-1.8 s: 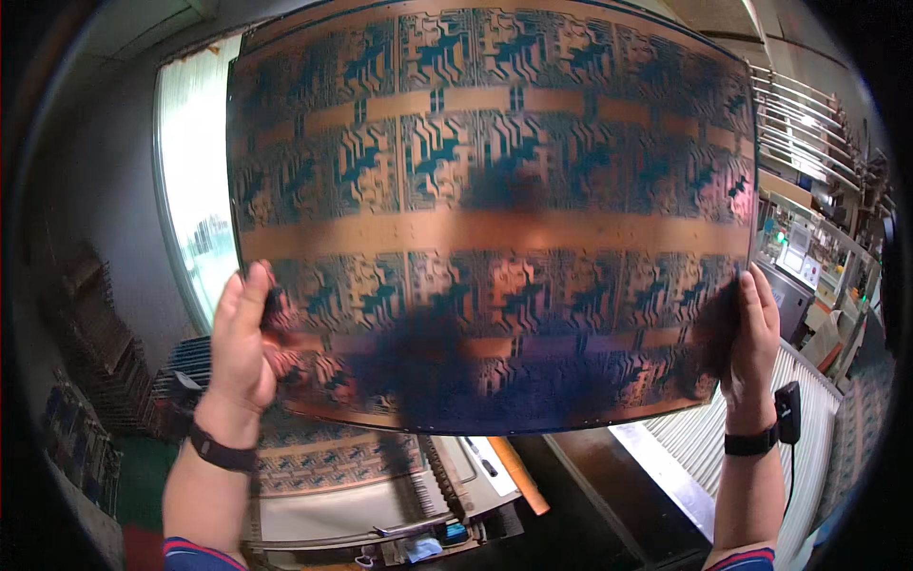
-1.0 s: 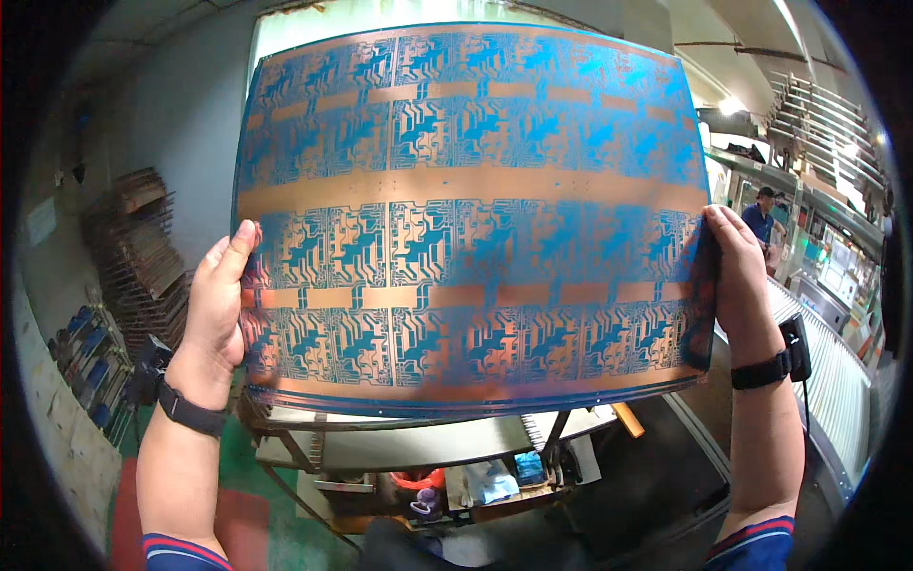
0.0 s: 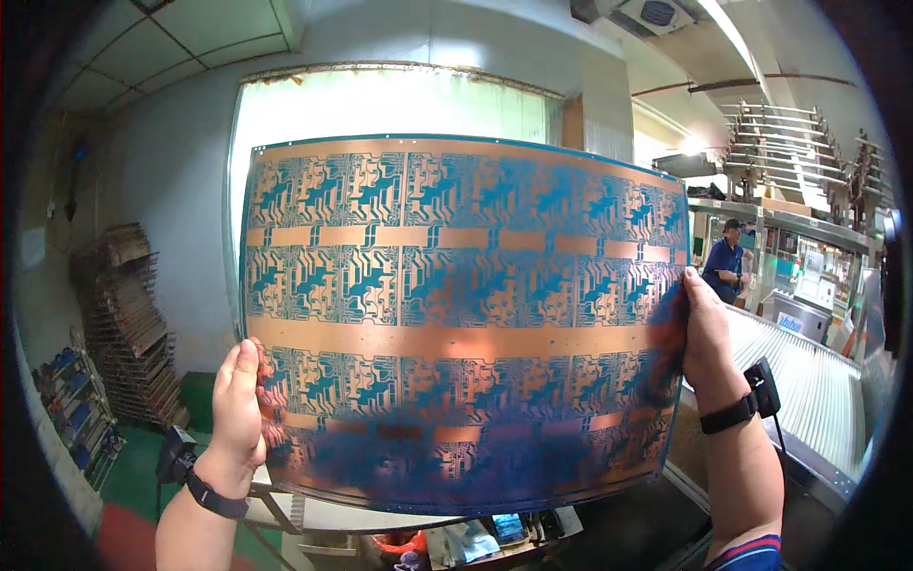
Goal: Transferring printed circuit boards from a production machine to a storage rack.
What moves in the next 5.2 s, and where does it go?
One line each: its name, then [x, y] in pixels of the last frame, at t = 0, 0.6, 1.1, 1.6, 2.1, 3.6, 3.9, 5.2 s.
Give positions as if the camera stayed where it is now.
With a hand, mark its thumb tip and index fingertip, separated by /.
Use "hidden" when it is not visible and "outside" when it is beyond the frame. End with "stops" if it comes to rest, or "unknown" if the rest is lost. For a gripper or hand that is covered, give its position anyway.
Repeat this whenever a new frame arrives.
copper and blue circuit board panels: [464, 328] [516, 407] [560, 394] [499, 344] [454, 306] [433, 319] [435, 295] [395, 314]
left hand: [244, 339]/[265, 348] [333, 349]/[359, 370] [409, 348]/[400, 310] [363, 336]/[353, 313] [260, 314]/[290, 307] [200, 305]/[252, 310] [239, 325]/[278, 329] [158, 281]/[175, 283]
right hand: [691, 270]/[674, 274] [397, 333]/[382, 304] [529, 305]/[574, 259] unknown

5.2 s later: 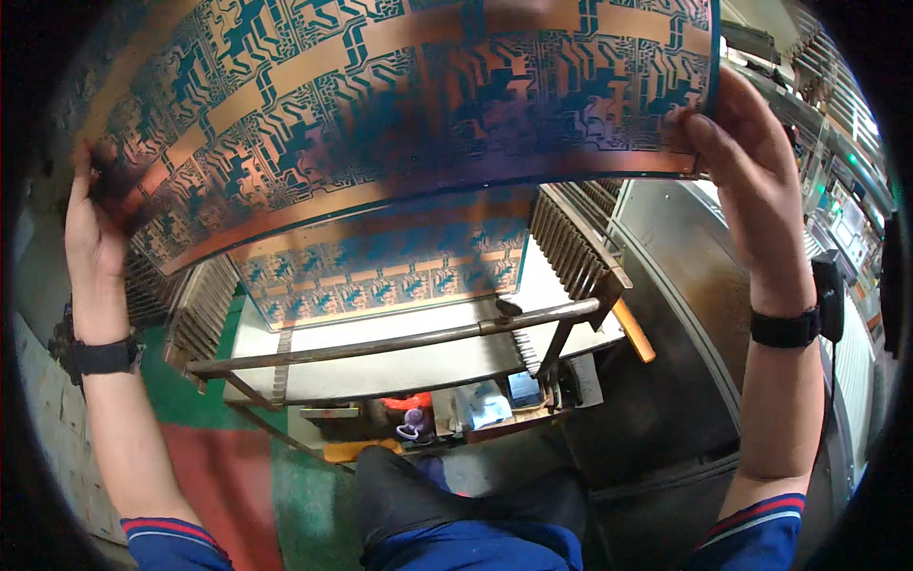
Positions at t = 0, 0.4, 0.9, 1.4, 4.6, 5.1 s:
copper and blue circuit board panels: [392, 71] [363, 42] [344, 53] [340, 82] [375, 298] [375, 298]
left hand: [86, 154]/[108, 145] [100, 150]/[126, 143] [160, 145]/[175, 143] [169, 163]/[178, 164] unknown
right hand: [696, 118]/[676, 64] [724, 126]/[724, 44] [618, 138]/[626, 144] [546, 144]/[554, 150] unknown

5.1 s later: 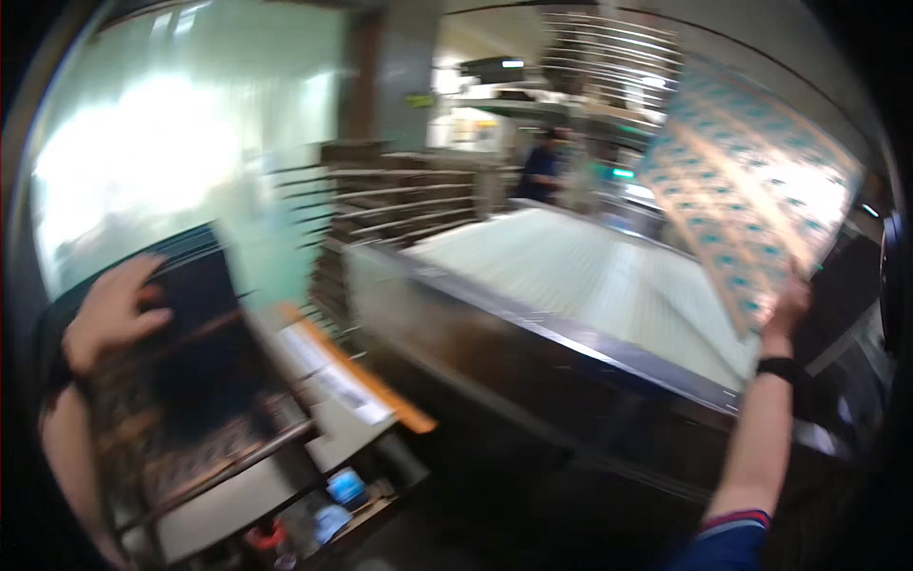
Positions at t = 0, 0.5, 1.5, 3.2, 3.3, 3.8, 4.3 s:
copper and blue circuit board panels: [749, 193] [290, 164] [67, 280] [99, 288] [101, 296] [89, 302] [96, 335]
right hand: [771, 267]/[776, 257] [693, 126]/[629, 105] [192, 181]/[201, 190] [204, 221]/[211, 230] [222, 231]/[228, 230] [246, 239]/[243, 249] [289, 200]/[298, 179]

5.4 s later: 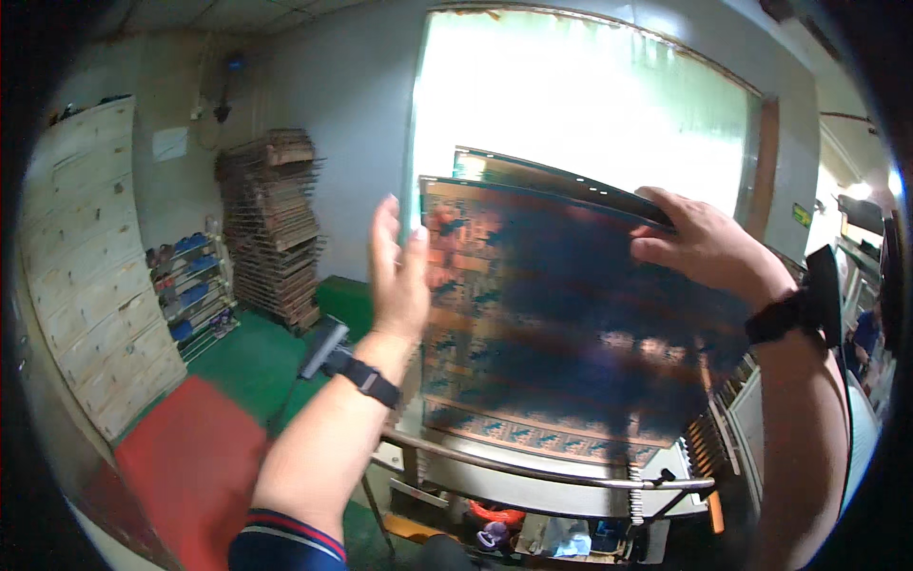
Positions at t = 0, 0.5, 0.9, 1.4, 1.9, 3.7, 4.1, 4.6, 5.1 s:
copper and blue circuit board panels: [571, 300] [584, 314] [579, 345] [583, 365] [596, 374] [596, 374] [596, 374] hidden hidden
slotted metal rack with circuit boards: [549, 435] [549, 435] [549, 435] [549, 435] [549, 435] [557, 382] [562, 402] [583, 405] [552, 373]
left hand: [421, 230]/[397, 199] [542, 205]/[524, 160] [526, 256]/[512, 215] [485, 298]/[490, 239] [564, 309]/[576, 252] [391, 357]/[394, 360] [411, 370]/[410, 344] [403, 346]/[412, 352] [385, 298]/[394, 313]
right hand: [641, 247]/[647, 200] [637, 252]/[643, 192] [681, 282]/[691, 252] [663, 323]/[674, 273] [655, 489]/[650, 460] [637, 485]/[643, 478] [657, 499]/[655, 496] [750, 406]/[740, 412] [698, 364]/[690, 375]

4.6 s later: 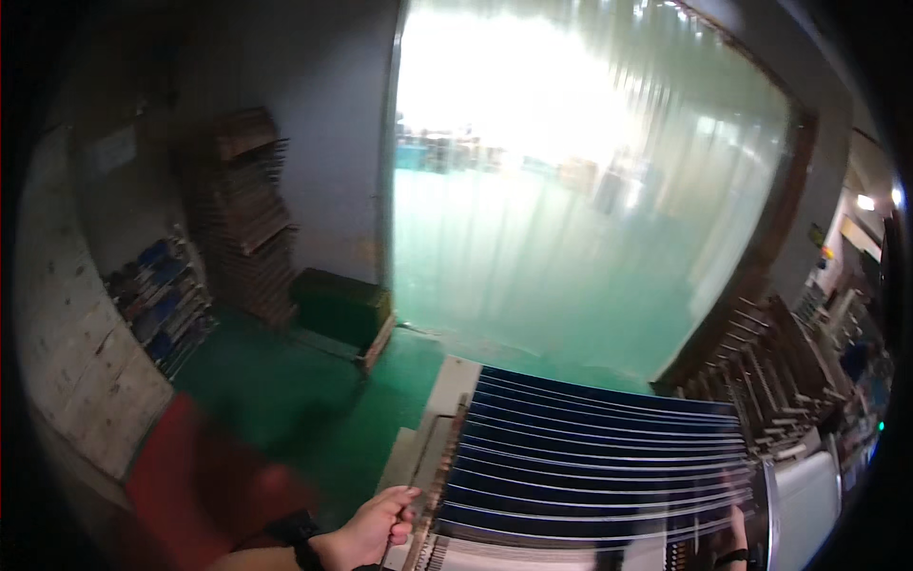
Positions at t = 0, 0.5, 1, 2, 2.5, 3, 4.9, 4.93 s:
slotted metal rack with circuit boards: [585, 492] [558, 470] [378, 386] [315, 291] [337, 267] [341, 259] stops
left hand: [409, 496]/[417, 491] [376, 433]/[390, 448] [237, 371]/[244, 369] [237, 270]/[245, 275] [280, 249]/[287, 257] [269, 278]/[266, 279] outside outside
right hand: [732, 498]/[723, 500] [700, 481]/[689, 485] [533, 414]/[531, 421] [407, 303]/[405, 307] [402, 278]/[402, 282] [374, 302]/[383, 309] unknown

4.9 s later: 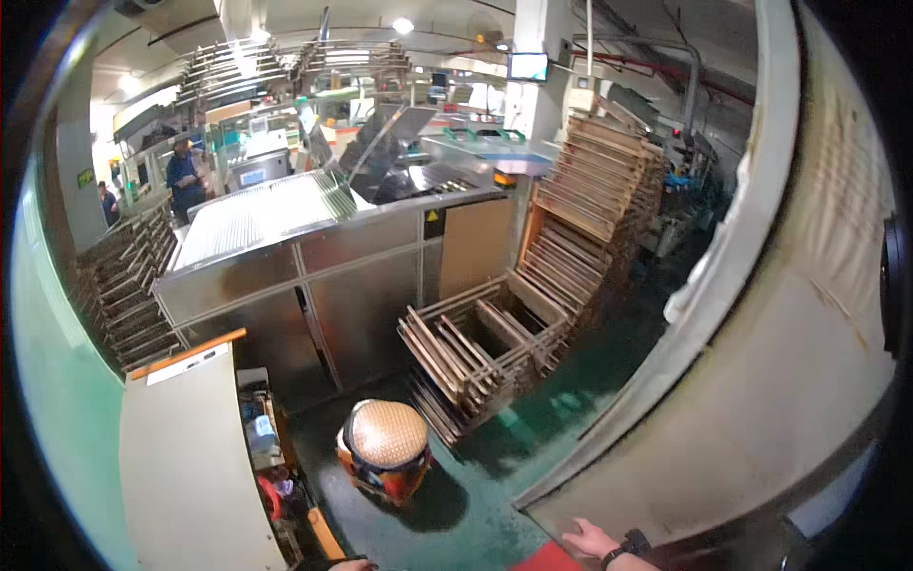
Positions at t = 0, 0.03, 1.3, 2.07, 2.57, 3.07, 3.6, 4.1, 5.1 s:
empty slotted metal rack: [613, 150] [613, 150] [604, 122] [599, 112] [522, 107] [337, 128] [215, 375] [168, 417] [156, 424]
left hand: outside/[375, 568] outside/[373, 565] [429, 361]/[418, 367] [431, 363]/[418, 370] [435, 225]/[427, 222] [379, 247]/[332, 230] [261, 456]/[246, 478] [178, 493]/[163, 489] [173, 528]/[158, 522]
right hand: [563, 537]/[575, 519] [557, 521]/[571, 504] [643, 134]/[638, 139] [642, 119]/[635, 118] unknown

